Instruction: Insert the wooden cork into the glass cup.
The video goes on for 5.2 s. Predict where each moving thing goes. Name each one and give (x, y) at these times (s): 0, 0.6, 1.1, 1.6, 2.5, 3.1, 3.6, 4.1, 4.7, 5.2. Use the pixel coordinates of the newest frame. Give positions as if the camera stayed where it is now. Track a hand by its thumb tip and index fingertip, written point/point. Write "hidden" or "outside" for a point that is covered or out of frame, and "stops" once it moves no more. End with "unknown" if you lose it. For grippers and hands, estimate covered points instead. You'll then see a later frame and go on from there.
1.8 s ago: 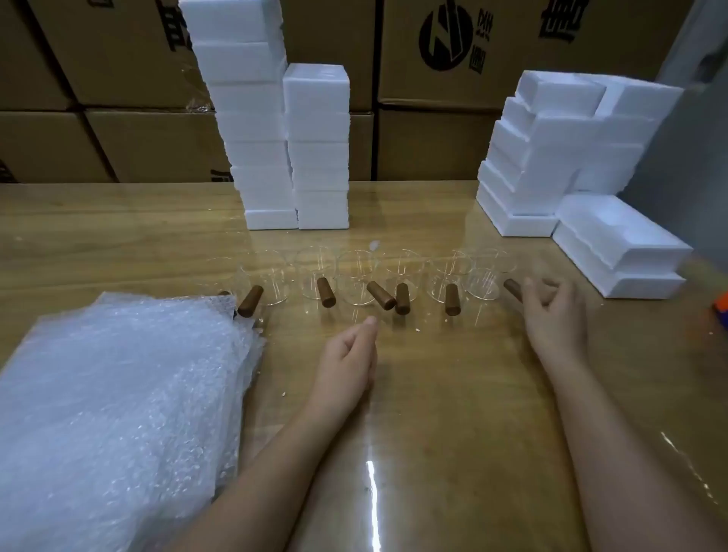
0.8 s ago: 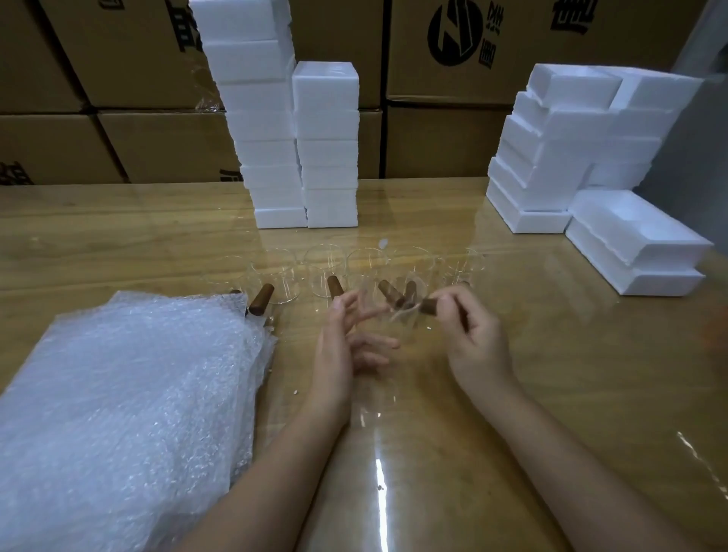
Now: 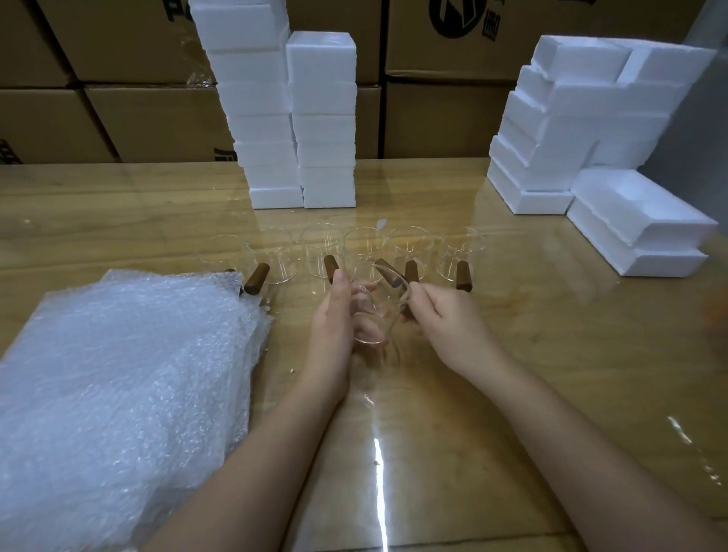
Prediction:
glass cup with wooden handle: (375, 305) (376, 308) (368, 305) (377, 305) (378, 298) (352, 297) (373, 301) (377, 300) (355, 294) (381, 302)
left hand: (342, 272)/(380, 289) (345, 271)/(383, 288) (326, 267)/(368, 285) (341, 265)/(366, 284) (347, 274)/(379, 308) (307, 272)/(364, 299) (355, 271)/(383, 303) (359, 277)/(387, 311) (309, 271)/(366, 295) (356, 276)/(376, 306)
right hand: (409, 282)/(410, 322) (396, 306)/(411, 342) (401, 297)/(404, 301) (405, 304)/(404, 336) (410, 298)/(406, 332) (380, 314)/(377, 267) (374, 315)/(372, 266) (384, 297)/(387, 248) (377, 315)/(374, 274) (386, 302)/(389, 250)

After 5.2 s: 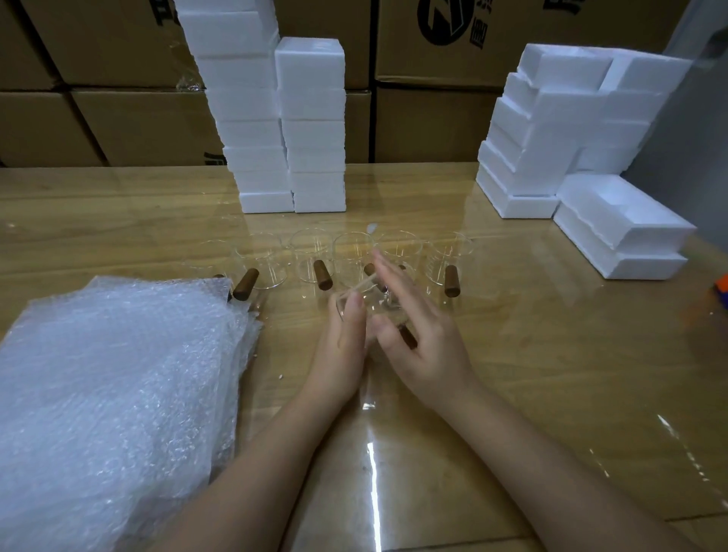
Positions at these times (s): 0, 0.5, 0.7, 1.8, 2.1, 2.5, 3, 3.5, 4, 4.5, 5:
glass cup with wooden handle: (370, 307) (349, 302) (347, 299) (378, 306) (395, 293) (403, 281) (378, 308) (409, 287) (379, 310) (393, 302) (378, 327)
left hand: (343, 282)/(365, 311) (316, 279)/(361, 308) (308, 280)/(350, 316) (352, 287)/(381, 273) (352, 289)/(365, 264) (366, 301)/(388, 280) (310, 267)/(344, 255) (356, 296)/(374, 270) (314, 272)/(370, 272) (362, 282)/(365, 265) (390, 313)/(390, 294)
right hand: (373, 308)/(377, 256) (369, 311)/(373, 267) (361, 317)/(371, 272) (362, 316)/(383, 261) (383, 301)/(408, 251) (388, 290)/(422, 240) (359, 330)/(378, 270) (393, 293)/(424, 250) (355, 337)/(372, 273) (373, 308)/(401, 263) (391, 299)/(373, 309)

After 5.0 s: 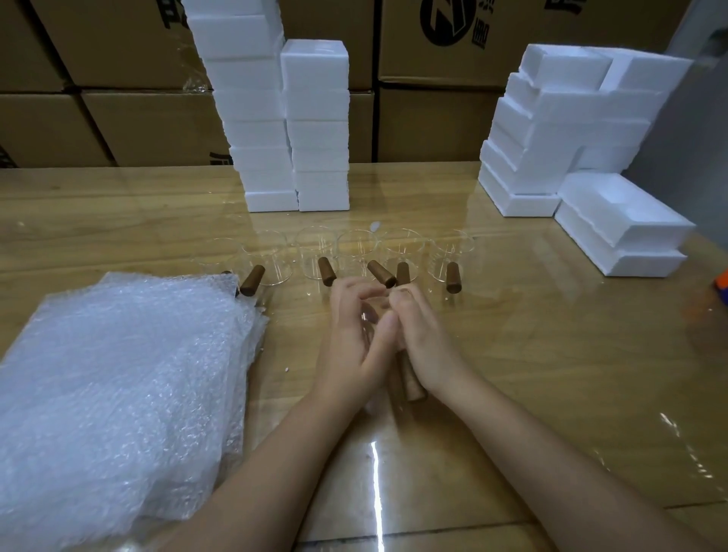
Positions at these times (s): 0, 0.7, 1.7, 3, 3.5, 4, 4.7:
glass cup with wooden handle: (381, 321) (391, 312) (381, 300) (387, 314) (378, 304) (382, 306) (386, 286)
left hand: (393, 307)/(393, 289) (378, 282)/(393, 292) (385, 292)/(377, 299) (365, 281)/(398, 306) (362, 278)/(390, 302) (407, 302)/(381, 277) (367, 278)/(380, 283)
right hand: (394, 294)/(376, 304) (400, 299)/(391, 279) (404, 283)/(370, 297) (370, 316)/(382, 276) (388, 289)/(386, 271) (402, 269)/(379, 294) (414, 264)/(419, 271)

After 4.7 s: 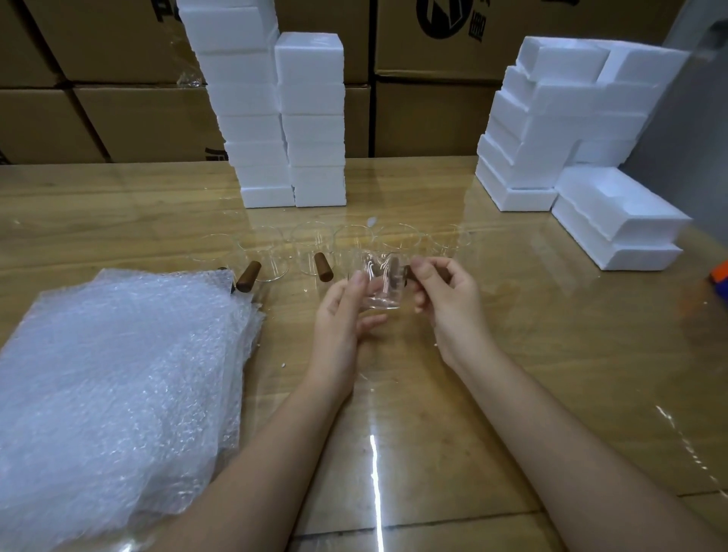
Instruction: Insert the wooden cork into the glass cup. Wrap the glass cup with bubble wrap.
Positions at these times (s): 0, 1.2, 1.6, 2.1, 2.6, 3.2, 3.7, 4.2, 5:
glass cup with wooden handle: (382, 281) (382, 272) (359, 269) (364, 271) (356, 272) (375, 281) (368, 291) (373, 285) (394, 303)
bubble wrap sheet: (139, 355) (139, 355) (139, 355) (139, 355) (139, 355) (139, 355) (139, 355) (118, 363) (162, 312)
left hand: (362, 273)/(376, 278) (379, 280)/(369, 273) (344, 273)/(356, 269) (341, 272)/(346, 276) (375, 283)/(355, 257) (362, 278)/(362, 253) (356, 279)/(346, 264) (208, 277)/(181, 280) (160, 251)/(161, 266)
right hand: (410, 259)/(415, 266) (372, 292)/(397, 250) (388, 284)/(386, 258) (393, 279)/(380, 265) (380, 295)/(381, 269) (428, 255)/(420, 259) (397, 300)/(388, 289) (400, 300)/(398, 293) (423, 306)/(445, 321)

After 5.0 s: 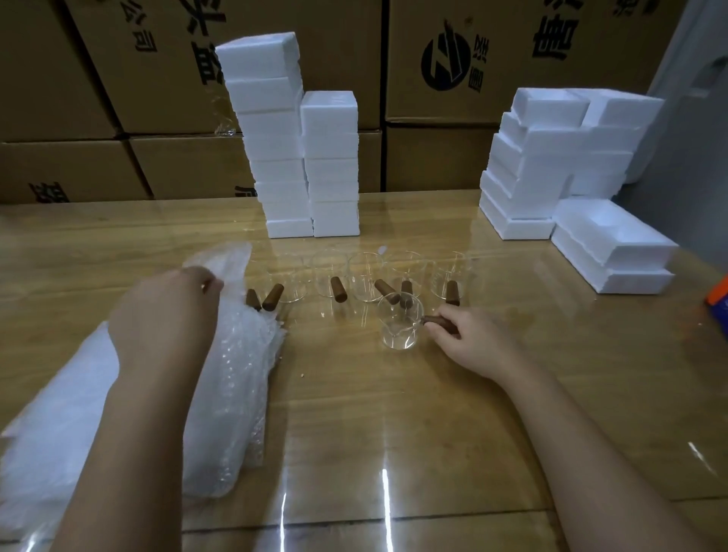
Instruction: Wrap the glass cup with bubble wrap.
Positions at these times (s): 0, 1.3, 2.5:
glass cup with wooden handle: (402, 321) (403, 319) (435, 256)
bubble wrap sheet: (205, 324) (354, 344) (365, 328)
left hand: (206, 274)/(205, 286) (383, 354)/(375, 359) (334, 297)/(342, 304)
right hand: (427, 324)/(448, 338) (429, 301)/(425, 285) (453, 272)/(446, 284)

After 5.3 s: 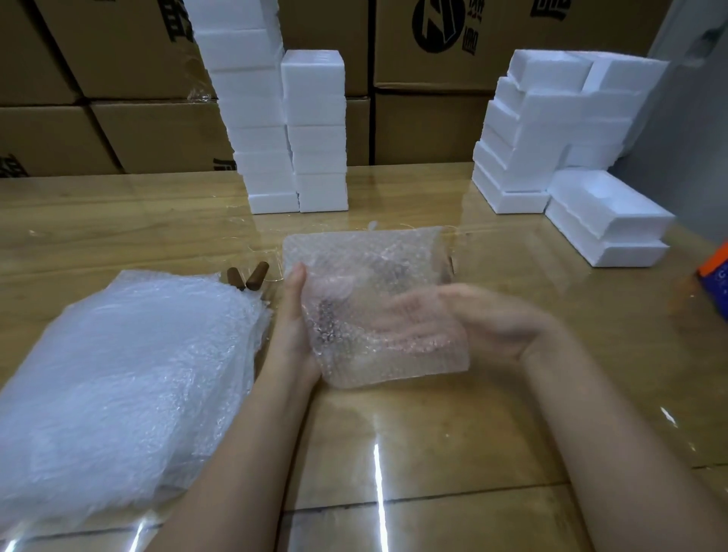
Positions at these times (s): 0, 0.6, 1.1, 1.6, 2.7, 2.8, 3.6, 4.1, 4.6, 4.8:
glass cup with wooden handle: (358, 313) (383, 311) (402, 310) (389, 304) (394, 305) (386, 302) (393, 303) (386, 297) (384, 296) (400, 294)
bubble wrap sheet: (377, 305) (397, 355) (409, 350) (390, 327) (393, 308) (385, 304) (393, 301) (386, 295) (383, 294) (398, 294)
left hand: (310, 260)/(341, 256) (379, 287)/(399, 290) (393, 293)/(379, 267) (371, 308)/(367, 254) (396, 314)/(382, 259) (380, 303)/(372, 260) (405, 342)/(385, 259) (377, 318)/(373, 325) (370, 311)/(368, 324) (394, 310)/(371, 272)
right hand: (418, 305)/(386, 300) (370, 306)/(377, 254) (397, 286)/(400, 269) (390, 288)/(394, 270) (398, 306)/(400, 277) (379, 298)/(393, 274) (401, 278)/(406, 277) (387, 300)/(401, 269) (381, 303)/(398, 271) (403, 309)/(407, 271)

